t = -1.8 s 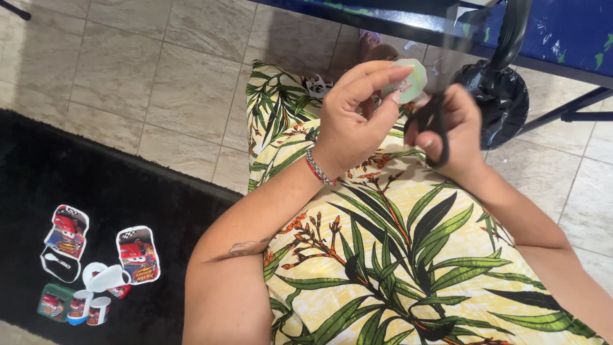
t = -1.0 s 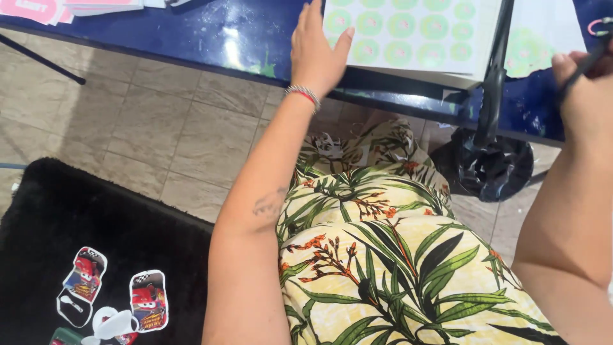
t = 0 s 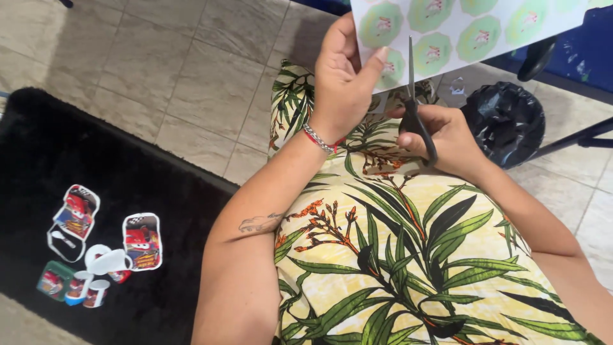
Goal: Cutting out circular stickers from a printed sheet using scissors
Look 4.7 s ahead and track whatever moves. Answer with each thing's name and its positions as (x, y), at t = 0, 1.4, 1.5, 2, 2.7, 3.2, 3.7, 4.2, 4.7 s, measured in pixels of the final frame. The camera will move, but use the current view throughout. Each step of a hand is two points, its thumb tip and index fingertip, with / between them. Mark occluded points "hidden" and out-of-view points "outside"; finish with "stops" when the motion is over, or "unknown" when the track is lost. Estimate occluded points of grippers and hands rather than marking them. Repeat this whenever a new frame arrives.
black-handled scissors: (412, 103) (412, 111) (409, 112) (412, 116) (411, 112) (429, 118) (431, 112) (414, 101) (418, 100)
sheet of green stickers: (465, 24) (449, 33) (443, 35) (458, 48) (458, 47) (454, 45) (408, 29) (430, 36) (449, 43)
left hand: (386, 51)/(369, 15) (381, 58)/outside (380, 43)/outside (387, 73)/(373, 14) (388, 70)/(373, 12) (377, 77)/(378, 12) (358, 54)/(363, 10) (390, 82)/(367, 17) (404, 91)/(385, 23)
right hand: (399, 138)/(392, 118) (399, 141)/(398, 132) (399, 144)/(398, 137) (400, 140)/(403, 148) (397, 140)/(395, 138) (436, 154)/(413, 144) (449, 142)/(408, 115) (401, 138)/(393, 127) (405, 129)/(397, 116)

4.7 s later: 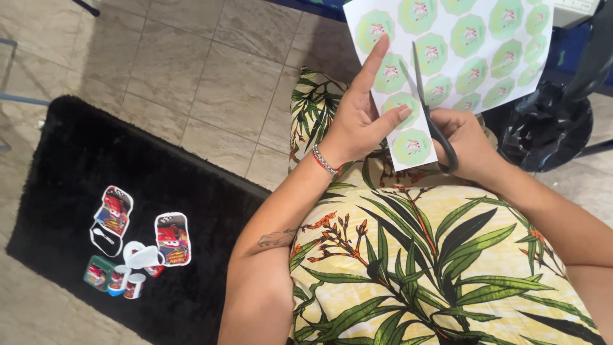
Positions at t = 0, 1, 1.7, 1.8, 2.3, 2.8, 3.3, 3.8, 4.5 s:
black-handled scissors: (425, 111) (426, 112) (428, 106) (431, 102) (426, 113) (431, 111) (486, 18) (489, 107) (418, 116)
sheet of green stickers: (450, 59) (464, 76) (466, 78) (470, 81) (478, 63) (496, 49) outside outside hidden
strip of green stickers: hidden hidden hidden hidden hidden (417, 146) (425, 23) (431, 16) (447, 60)
left hand: (407, 106)/(385, 40) (401, 87)/(387, 35) (409, 101)/(395, 47) (414, 103)/(402, 50) (395, 59)/(421, 18) (409, 76)/(452, 39) outside outside (384, 103)/(394, 89)
right hand: (411, 141)/(404, 127) (412, 148)/(404, 131) (411, 148)/(408, 128) (412, 134)/(413, 127) (407, 151)/(412, 137) (412, 147)/(411, 130) (466, 62)/(473, 32) (450, 147)/(463, 120) (406, 149)/(400, 128)

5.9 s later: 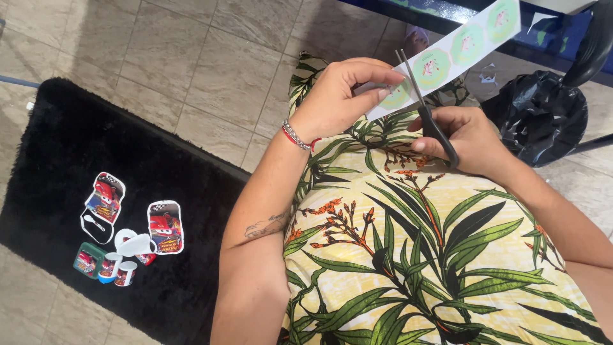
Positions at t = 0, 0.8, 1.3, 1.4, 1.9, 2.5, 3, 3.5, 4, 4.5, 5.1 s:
black-handled scissors: (424, 111) (419, 132) (456, 115) (450, 115) (450, 114) (452, 111) (454, 111) (470, 61) outside (485, 62) (475, 101)
strip of green stickers: (447, 56) (454, 55) (453, 59) (462, 63) (463, 65) (461, 62) (464, 61) outside hidden hidden hidden
green sticker on white square: hidden (381, 117) (384, 119) (389, 123) (391, 126) (389, 126) (391, 123) (408, 66) outside (462, 22) (455, 84)
left hand: (385, 92)/(402, 82) (389, 110)/(422, 74) (391, 114)/(411, 81) (396, 118)/(416, 86) (398, 120)/(422, 88) (396, 120)/(420, 86) (396, 117)/(423, 85) (422, 57)/(443, 13) outside (458, 13)/(454, 5) (451, 85)/(456, 66)
right hand: (414, 145)/(412, 131) (413, 168)/(412, 154) (455, 158)/(438, 132) (448, 158)/(433, 131) (449, 156)/(436, 131) (450, 151)/(441, 133) (451, 150)/(444, 132) (452, 100)/(455, 90) outside/(477, 21) (458, 100)/(453, 75) (454, 142)/(453, 131)

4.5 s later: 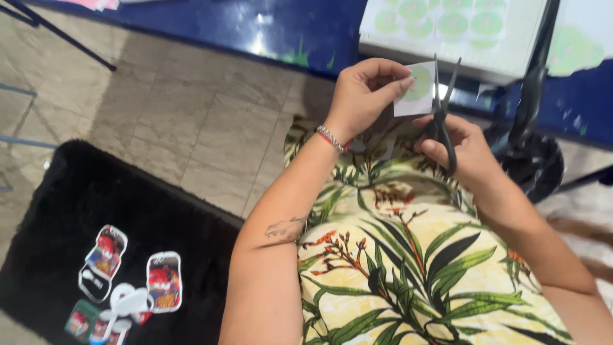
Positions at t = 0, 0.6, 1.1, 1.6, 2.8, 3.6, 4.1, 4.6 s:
black-handled scissors: (440, 115) (436, 144) (437, 146) (438, 144) (438, 149) (438, 147) (443, 145) (443, 144)
green sticker on white square: (415, 88) (415, 132) (416, 134) (416, 134) (417, 141) (416, 141) (422, 137) (422, 133)
left hand: (411, 83)/(407, 77) (413, 133)/(414, 119) (413, 135)/(412, 122) (414, 136)/(412, 121) (416, 141)/(419, 125) (416, 141)/(416, 125) (421, 144)/(423, 137) (420, 143)/(422, 134)
right hand: (423, 144)/(418, 125) (424, 178)/(424, 169) (424, 180)/(426, 175) (428, 179)/(424, 173) (426, 182)/(425, 173) (425, 181)/(424, 171) (428, 176)/(424, 169) (429, 174)/(425, 163)

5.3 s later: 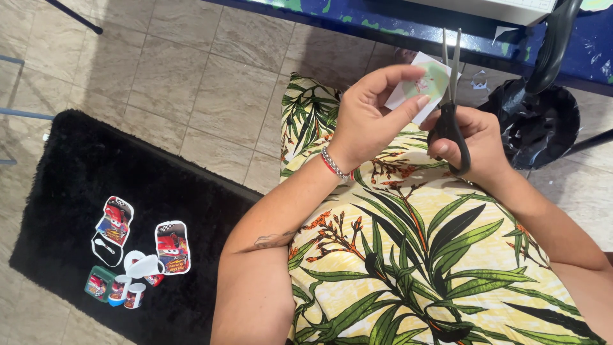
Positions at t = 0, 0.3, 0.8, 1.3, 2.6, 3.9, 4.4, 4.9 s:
left hand: (423, 99)/(420, 74) (427, 105)/(426, 74) (423, 102)/(424, 86) (424, 104)/(429, 84) (424, 107)/(428, 89) (411, 98)/(412, 86) (407, 94)/(410, 79) (412, 99)/(416, 84)

